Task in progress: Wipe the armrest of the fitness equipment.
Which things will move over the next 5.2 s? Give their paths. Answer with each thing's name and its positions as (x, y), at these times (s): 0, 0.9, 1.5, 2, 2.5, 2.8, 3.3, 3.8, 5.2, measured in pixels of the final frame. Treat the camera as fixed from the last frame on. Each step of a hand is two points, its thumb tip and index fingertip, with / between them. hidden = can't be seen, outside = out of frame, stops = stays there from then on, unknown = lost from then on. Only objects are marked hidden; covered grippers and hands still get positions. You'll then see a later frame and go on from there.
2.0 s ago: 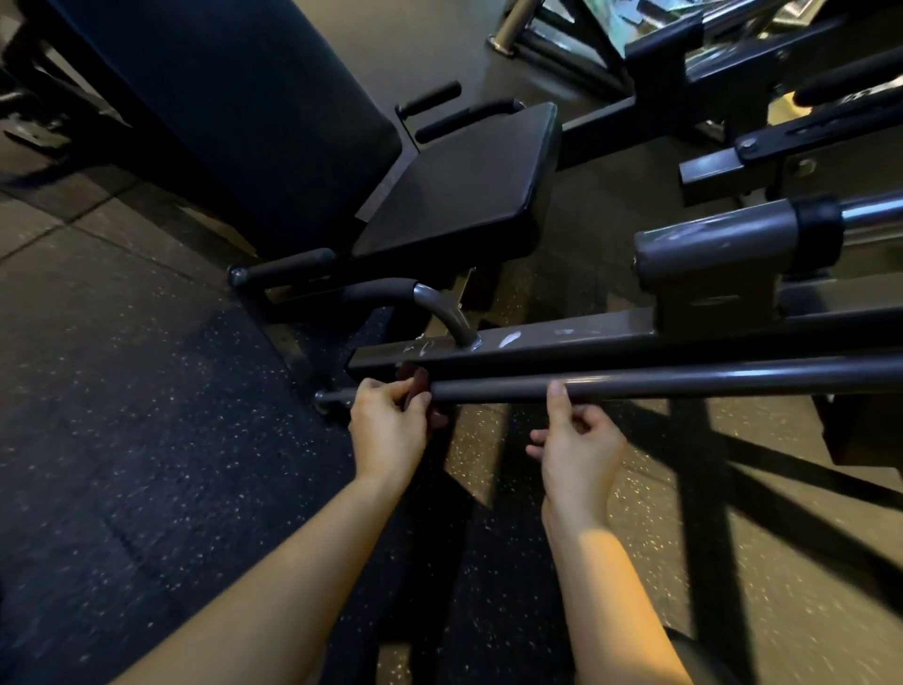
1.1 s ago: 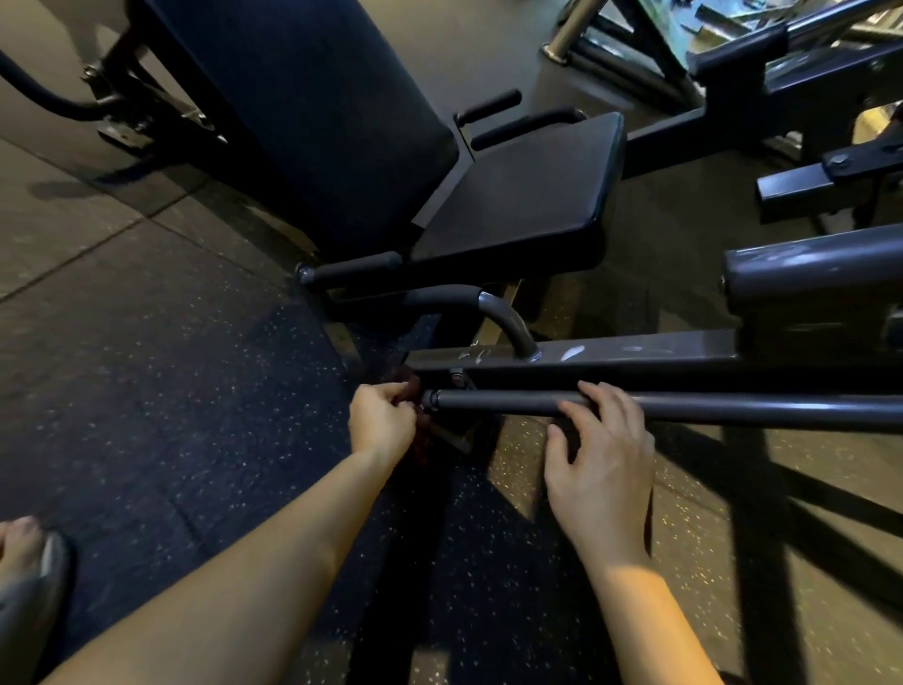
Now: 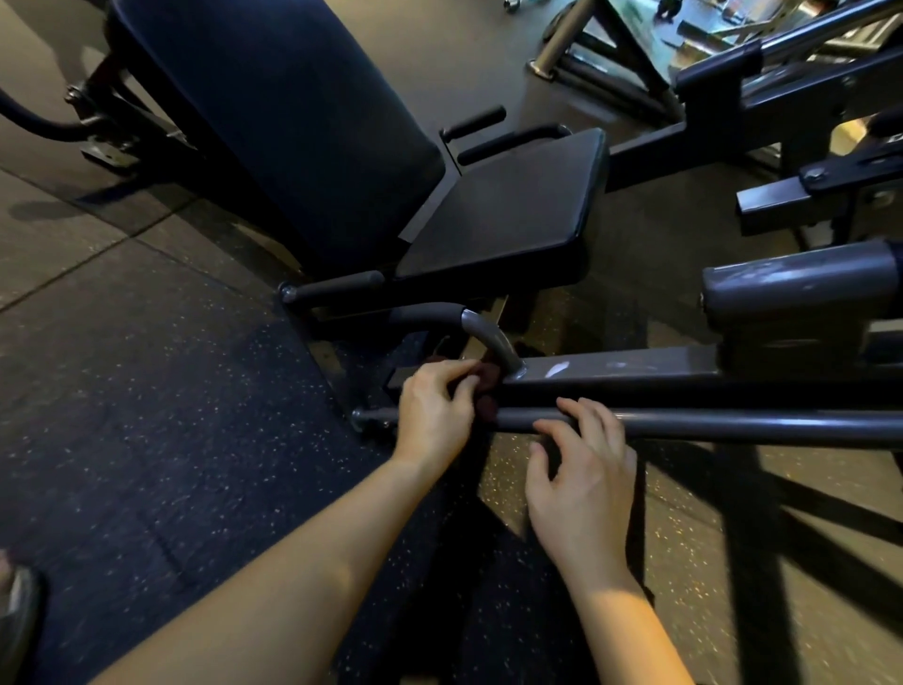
dark red cloth towel: (484, 390) (452, 379) (490, 388) (465, 379) (450, 403) (536, 388) (572, 378) (549, 383) (635, 374)
left hand: (471, 375)/(480, 360) (445, 364)/(444, 356) (477, 376)/(484, 361) (455, 358)/(453, 356) (432, 382)/(431, 378) (528, 378)/(529, 362) (565, 365)/(564, 348) (531, 365)/(530, 349) (642, 330)/(648, 320)
right hand: (535, 447)/(535, 423) (536, 445)/(535, 423) (534, 452)/(531, 429) (529, 448)/(524, 427) (544, 456)/(536, 431) (580, 453)/(577, 427) (586, 471)/(578, 446) (607, 467)/(599, 441) (617, 456)/(614, 430)

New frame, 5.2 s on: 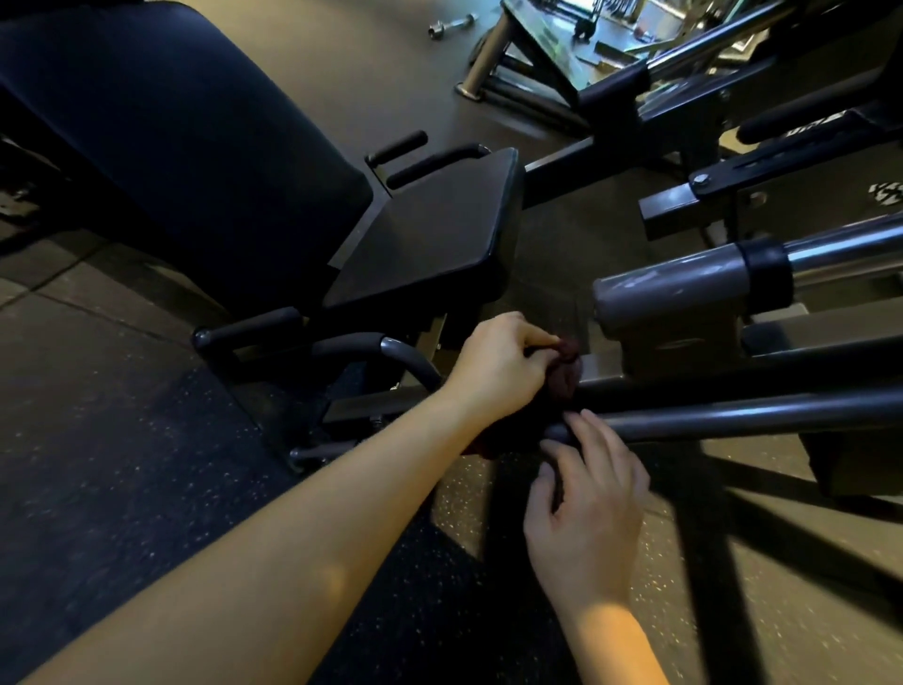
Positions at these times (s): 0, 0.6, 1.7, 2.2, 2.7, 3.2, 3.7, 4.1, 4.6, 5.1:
dark red cloth towel: (553, 384) (547, 376) (490, 413) (533, 472) (594, 399) (687, 419) (684, 356) (648, 357) (649, 346) (644, 301)
left hand: (554, 341)/(560, 330) (553, 335)/(556, 331) (473, 390)/(478, 368) (557, 421)/(570, 414) (592, 343)/(598, 345) (612, 289)/(615, 264) (619, 305)/(622, 293) (623, 303)/(623, 293) (619, 312)/(618, 295) (602, 296)/(622, 294)
right hand: (543, 468)/(538, 442) (570, 475)/(561, 451) (574, 455)/(566, 433) (631, 454)/(647, 415) (642, 408)/(636, 389) (716, 417)/(751, 412) (735, 338)/(754, 331) (641, 349)/(659, 326) (667, 331)/(691, 322) (647, 311)/(668, 280)

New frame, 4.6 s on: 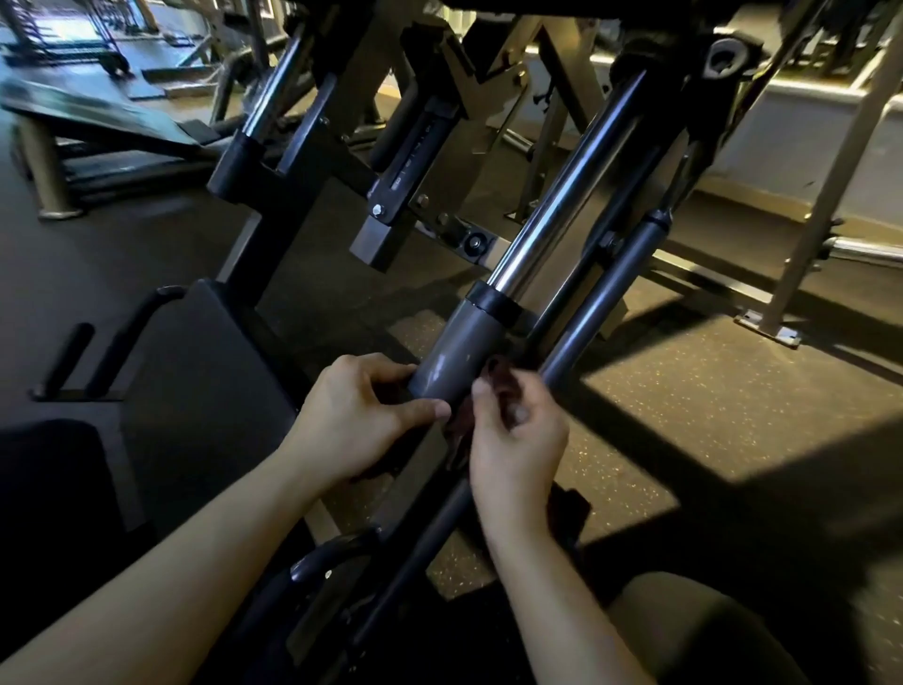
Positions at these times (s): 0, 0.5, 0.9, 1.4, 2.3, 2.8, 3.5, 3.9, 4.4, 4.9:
dark red cloth towel: (483, 400) (458, 385) (469, 370) (428, 409) (400, 450) (436, 372) (402, 405) (407, 397) (403, 384) (409, 387)
left hand: (449, 402)/(428, 373) (428, 399)/(434, 380) (430, 395)/(433, 376) (419, 400)/(431, 373) (396, 407)/(398, 391) (409, 357)/(427, 327) (416, 391)/(409, 379) (427, 374)/(416, 361) (420, 379)/(413, 366) (425, 361)/(417, 355)
right hand: (482, 381)/(489, 363) (466, 391)/(456, 358) (474, 358)/(467, 330) (437, 417)/(426, 389) (463, 426)/(425, 401) (491, 352)/(497, 339) (485, 343)/(494, 342) stops

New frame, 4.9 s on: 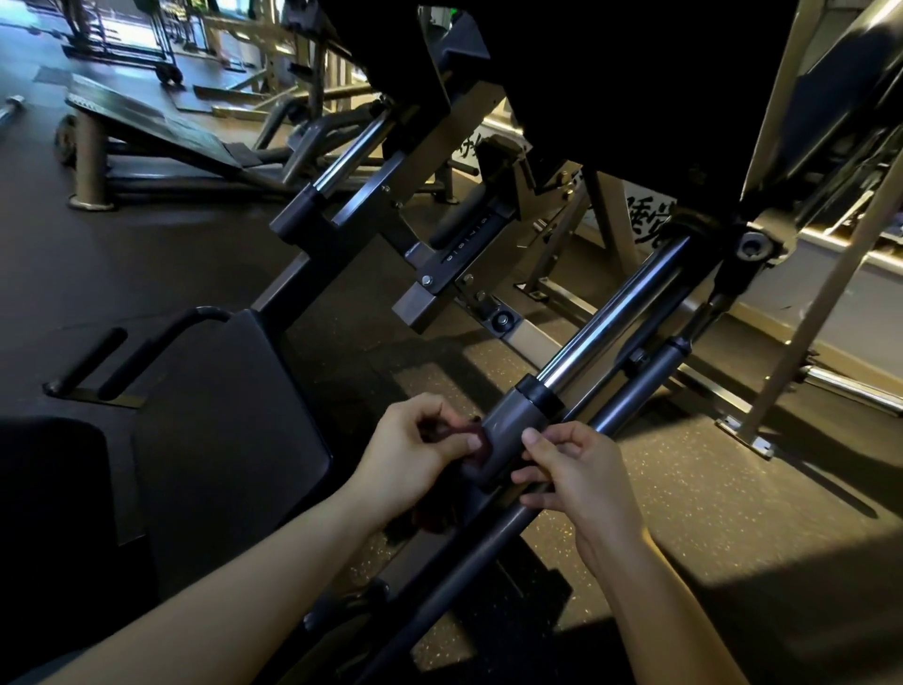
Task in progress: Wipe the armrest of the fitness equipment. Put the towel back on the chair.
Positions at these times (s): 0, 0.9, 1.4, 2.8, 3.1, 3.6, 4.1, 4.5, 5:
dark red cloth towel: (457, 459) (498, 390) (457, 451) (394, 502) (200, 538) hidden hidden hidden hidden
left hand: (474, 437)/(468, 431) (496, 387)/(512, 389) (462, 426)/(472, 428) (390, 428)/(399, 431) (150, 461)/(162, 453) unknown
right hand: (525, 431)/(531, 432) (524, 427)/(533, 427) (527, 429)/(534, 428) (422, 478)/(412, 447) (234, 496)/(233, 477) unknown

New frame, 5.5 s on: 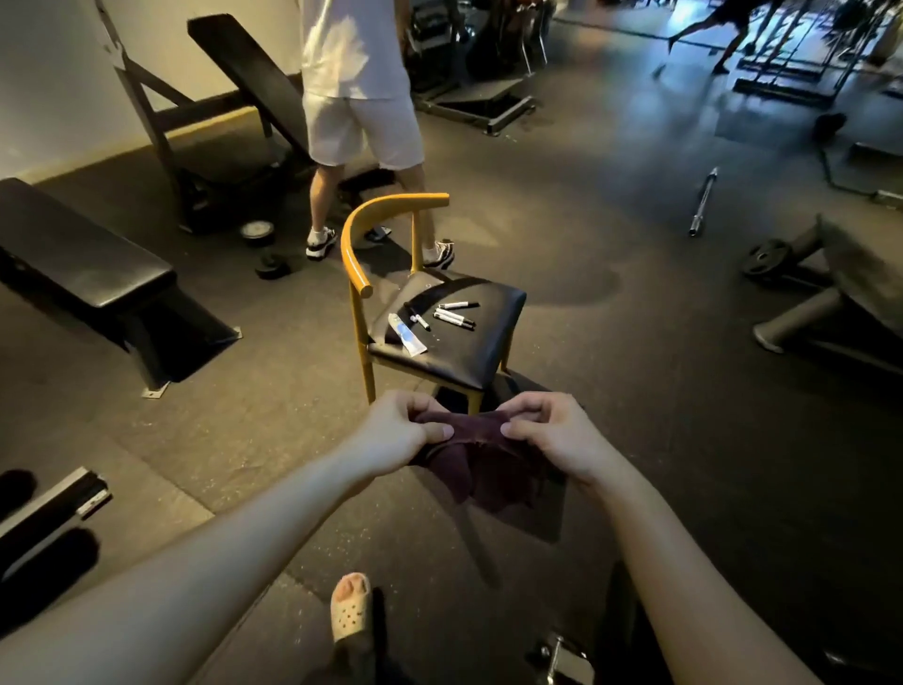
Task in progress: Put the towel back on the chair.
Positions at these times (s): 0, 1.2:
dark red cloth towel: (480, 455) (467, 332)
left hand: (449, 425)/(455, 424) (446, 336)/(448, 334)
right hand: (504, 425)/(493, 415) (465, 321)/(464, 321)

